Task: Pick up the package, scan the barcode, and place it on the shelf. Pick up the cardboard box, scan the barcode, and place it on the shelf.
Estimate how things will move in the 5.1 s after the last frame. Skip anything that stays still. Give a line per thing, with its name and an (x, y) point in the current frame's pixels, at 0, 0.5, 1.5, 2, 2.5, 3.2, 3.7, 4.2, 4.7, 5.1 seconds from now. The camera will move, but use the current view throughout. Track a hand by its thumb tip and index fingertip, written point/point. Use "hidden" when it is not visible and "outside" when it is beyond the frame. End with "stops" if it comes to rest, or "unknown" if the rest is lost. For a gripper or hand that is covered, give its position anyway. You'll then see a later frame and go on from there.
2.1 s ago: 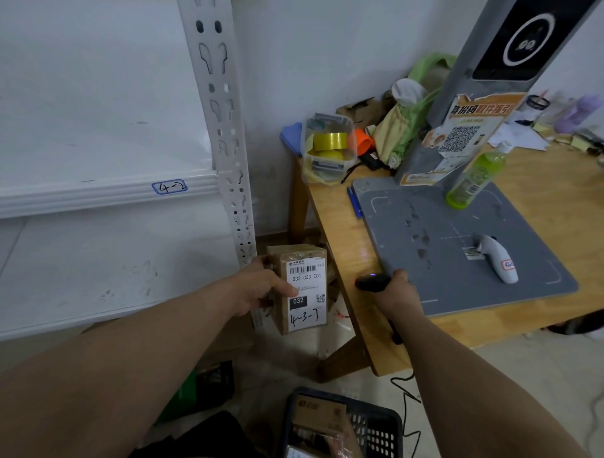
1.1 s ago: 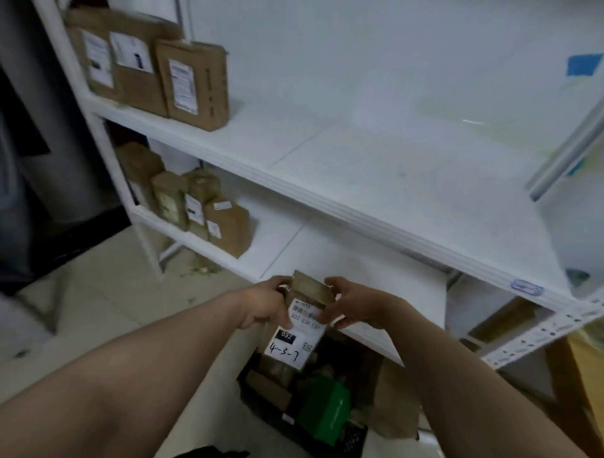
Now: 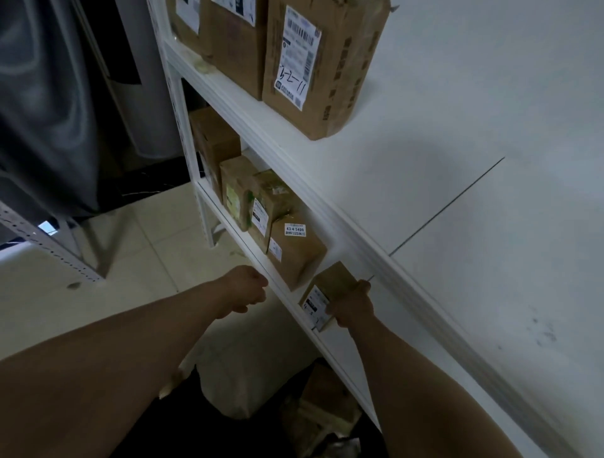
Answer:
left hand: (262, 296)/(266, 285) (252, 272)/(255, 267) (283, 346)/(290, 344) outside outside outside outside outside outside outside
right hand: (328, 310)/(361, 285) (317, 303)/(348, 284) (374, 390)/(391, 375) outside outside outside outside outside outside outside

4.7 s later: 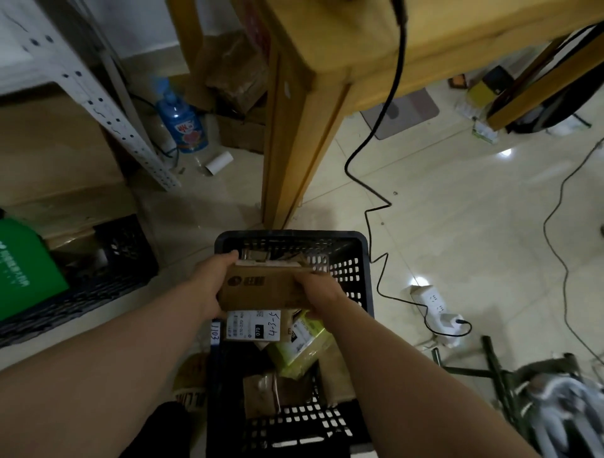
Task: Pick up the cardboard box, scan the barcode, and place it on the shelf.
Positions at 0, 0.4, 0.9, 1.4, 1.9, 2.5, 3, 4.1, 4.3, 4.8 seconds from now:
cardboard box labeled 3-3-1: (264, 286) (225, 289) hidden hidden hidden outside outside outside outside outside
left hand: (242, 255)/(247, 270) (151, 293)/(162, 295) unknown

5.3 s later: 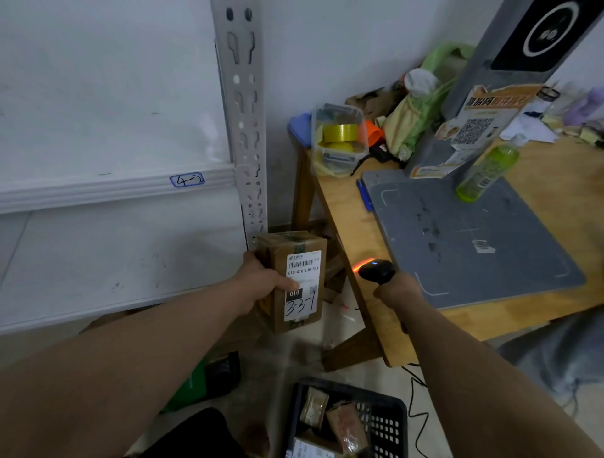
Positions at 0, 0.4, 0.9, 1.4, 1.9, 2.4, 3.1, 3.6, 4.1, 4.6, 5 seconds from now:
black corded barcode scanner: (381, 277) (385, 280) hidden hidden hidden hidden hidden hidden (395, 289) stops
cardboard box labeled 3-3-1: (293, 280) (292, 279) (246, 283) outside outside outside outside outside outside hidden hidden
left hand: (300, 288)/(273, 261) (294, 287)/(271, 258) (244, 295)/(223, 260) outside outside unknown
right hand: (382, 294)/(384, 288) (388, 289)/(398, 285) (289, 282)/(289, 247) outside unknown

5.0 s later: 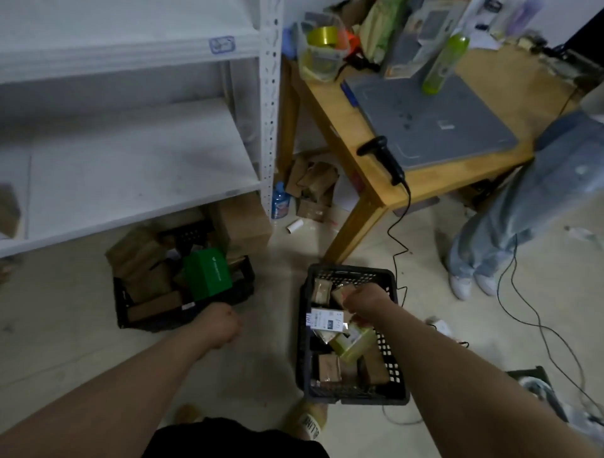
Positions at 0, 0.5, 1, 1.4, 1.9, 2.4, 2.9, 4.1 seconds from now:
black corded barcode scanner: (383, 157) (383, 157) (383, 157) (383, 157) (383, 157) (383, 157) (383, 157) (341, 138)
small cardboard box labeled 4-3-5: (327, 319) (327, 319) (327, 319) (324, 316) (336, 266) (341, 219) (324, 183) (271, 158)
left hand: (234, 328)/(240, 328) (331, 330)/(333, 326) (321, 308)/(321, 303) (311, 304)/(315, 302) (350, 266)/(341, 262) (356, 215)/(345, 209) (342, 182)/(307, 159) (289, 157)/(257, 143)
right hand: (348, 303)/(348, 304) (381, 324)/(382, 319) (339, 326)/(342, 303) (334, 330)/(338, 305) (344, 287)/(352, 265) (362, 229)/(357, 198) (347, 173)/(348, 169) (330, 130)/(326, 127)

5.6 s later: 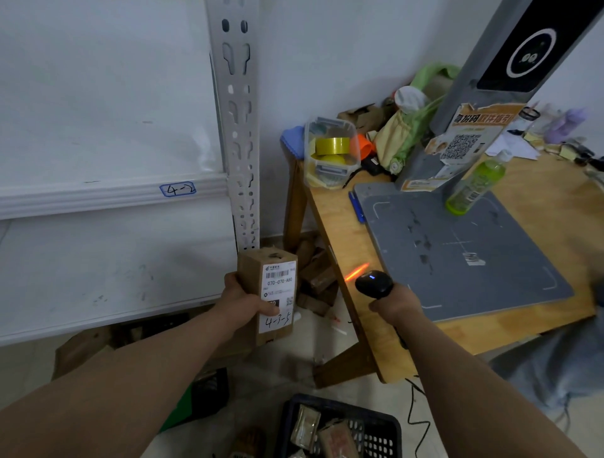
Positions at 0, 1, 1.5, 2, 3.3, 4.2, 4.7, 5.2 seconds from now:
black corded barcode scanner: (378, 288) hidden hidden hidden hidden hidden hidden (386, 310)
small cardboard box labeled 4-3-5: (269, 293) (210, 342) hidden hidden hidden hidden hidden hidden
left hand: (275, 314)/(245, 278) (211, 385)/(189, 298) unknown
right hand: (375, 308)/(379, 301) (233, 367)/(235, 292) unknown

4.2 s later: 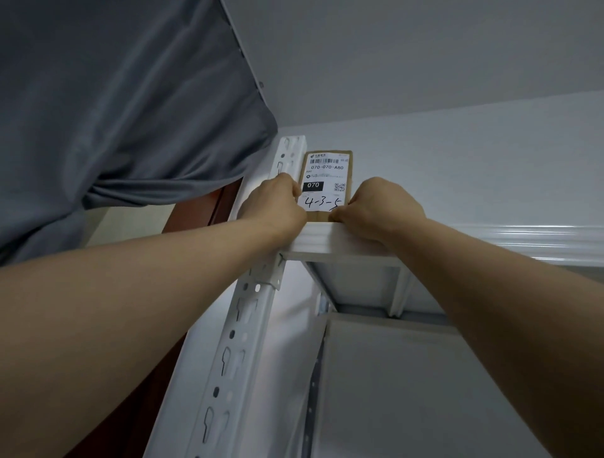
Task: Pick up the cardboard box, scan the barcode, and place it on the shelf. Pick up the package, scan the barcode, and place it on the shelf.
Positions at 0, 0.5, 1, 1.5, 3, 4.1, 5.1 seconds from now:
left hand: (293, 204)/(299, 193) (397, 207)/(402, 188) unknown
right hand: (334, 212)/(354, 213) (431, 195)/(422, 197) unknown

